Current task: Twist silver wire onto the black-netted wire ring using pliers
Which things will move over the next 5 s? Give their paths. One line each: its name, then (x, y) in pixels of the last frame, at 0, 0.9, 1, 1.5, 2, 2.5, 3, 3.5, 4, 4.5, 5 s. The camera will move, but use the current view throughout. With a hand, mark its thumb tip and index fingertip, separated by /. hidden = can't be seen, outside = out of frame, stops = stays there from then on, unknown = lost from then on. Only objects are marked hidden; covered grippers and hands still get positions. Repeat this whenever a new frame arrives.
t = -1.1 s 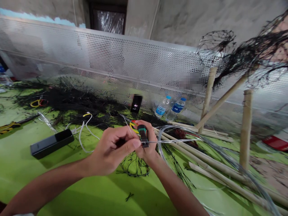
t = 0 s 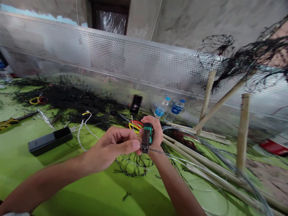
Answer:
green and black pliers: (146, 137) (141, 132) (140, 132) (138, 138) (139, 138) (139, 139) (139, 139) (140, 140) (136, 130) (133, 179) (142, 185)
curved length of silver wire: (167, 155) (160, 133) (157, 129) (156, 133) (155, 136) (157, 136) (158, 140) (158, 137) (142, 114) (141, 132) (154, 162)
left hand: (142, 142)/(137, 155) (135, 133)/(133, 140) (133, 132)/(132, 137) (132, 137)/(133, 143) (133, 139)/(133, 143) (134, 139)/(133, 144) (135, 140)/(134, 145) (136, 140)/(135, 145) (127, 122)/(127, 124) (137, 130)/(130, 129) (148, 158)/(144, 155)
right hand: (140, 130)/(143, 121) (135, 133)/(137, 123) (134, 134)/(134, 123) (132, 139)/(132, 127) (132, 139)/(133, 128) (134, 140)/(133, 129) (134, 140)/(133, 129) (132, 139)/(133, 131) (129, 132)/(131, 131) (128, 191)/(133, 173) (156, 174)/(157, 161)

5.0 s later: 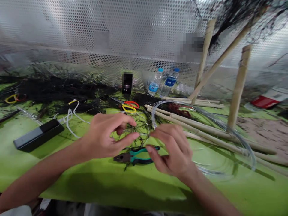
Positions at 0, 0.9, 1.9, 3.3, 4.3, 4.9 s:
green and black pliers: (134, 157) (151, 149) (147, 141) (148, 145) (145, 147) (151, 145)
curved length of silver wire: (145, 133) (135, 96) (153, 118) (153, 124) (148, 125) (154, 123)
left hand: (139, 130)/(134, 128) (124, 102)/(123, 105) (133, 120)/(135, 119) (137, 129)/(135, 128) (130, 131)/(129, 133) (138, 127)/(144, 128)
right hand: (149, 144)/(149, 132) (153, 162)/(143, 154) (138, 146)/(137, 137) (140, 152)/(139, 146) (139, 157)/(138, 149) (141, 153)/(141, 151)

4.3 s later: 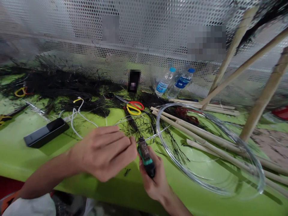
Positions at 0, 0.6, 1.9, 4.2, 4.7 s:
green and black pliers: (146, 157) (152, 155) (145, 155) (146, 154) (148, 153)
curved length of silver wire: (152, 137) (158, 136) (154, 136) (154, 133) (151, 133)
left hand: (132, 148)/(131, 152) (141, 146)/(148, 149) (141, 147)/(133, 147) (143, 139)/(138, 145) (138, 141)/(131, 142)

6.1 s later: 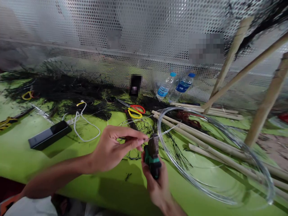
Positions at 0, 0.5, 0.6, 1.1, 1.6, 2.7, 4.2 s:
green and black pliers: (153, 157) (150, 156) (150, 156) (151, 158) (151, 159) (149, 161) (151, 158)
curved length of silver wire: (161, 134) (159, 135) (158, 135) (157, 136) (157, 140) (156, 141) (158, 137)
left hand: (143, 140)/(149, 140) (144, 139)/(142, 144) (144, 141)/(140, 148) (141, 147)/(141, 145) (143, 140)/(139, 150) (136, 151)/(132, 150) (141, 139)/(140, 146)
right hand: (143, 161)/(141, 160) (140, 161)/(141, 160) (140, 162)/(140, 160) (141, 162)/(141, 160) (141, 163)/(140, 159) (139, 166)/(143, 155) (142, 162)/(140, 160)

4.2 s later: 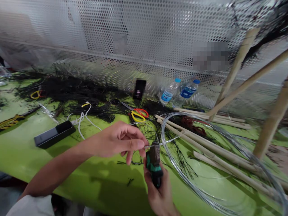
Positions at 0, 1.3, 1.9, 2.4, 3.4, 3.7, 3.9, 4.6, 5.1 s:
left hand: (147, 144)/(146, 151) (137, 146)/(137, 150) (142, 146)/(131, 155) (142, 141)/(136, 145) (145, 143)/(142, 145) (144, 147)/(146, 144) (144, 139)/(143, 141) (149, 144)/(139, 155) (142, 145)/(137, 148)
right hand: (145, 168)/(143, 166) (143, 167)/(144, 168) (144, 168)/(143, 162) (144, 166)/(144, 163) (144, 168)/(143, 167) (147, 167)/(146, 161) (145, 168)/(145, 160) (141, 169)/(142, 164) (144, 170)/(144, 161)

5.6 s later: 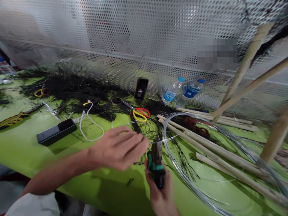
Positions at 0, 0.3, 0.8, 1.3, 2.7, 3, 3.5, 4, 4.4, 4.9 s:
green and black pliers: (157, 164) (161, 157) (151, 141) (145, 171) (195, 184) (177, 180) (151, 173) (137, 160) (136, 162) (135, 163)
curved length of silver wire: (164, 140) (167, 137) (163, 126) (169, 81) (153, 153) (149, 152) (146, 135) (150, 142) (152, 151) (153, 157)
left hand: (146, 147)/(145, 141) (145, 140)/(148, 140) (120, 135)/(129, 130) (102, 107)/(107, 113) (130, 175)/(123, 176) (132, 173)/(131, 168) (124, 149)/(126, 149) (119, 159)/(122, 158) (115, 161)/(118, 162) (111, 164)/(113, 171)
right hand: (145, 167)/(143, 165) (147, 160)/(145, 159) (137, 143)/(138, 134) (130, 191)/(125, 159) (186, 188)/(178, 170) unknown

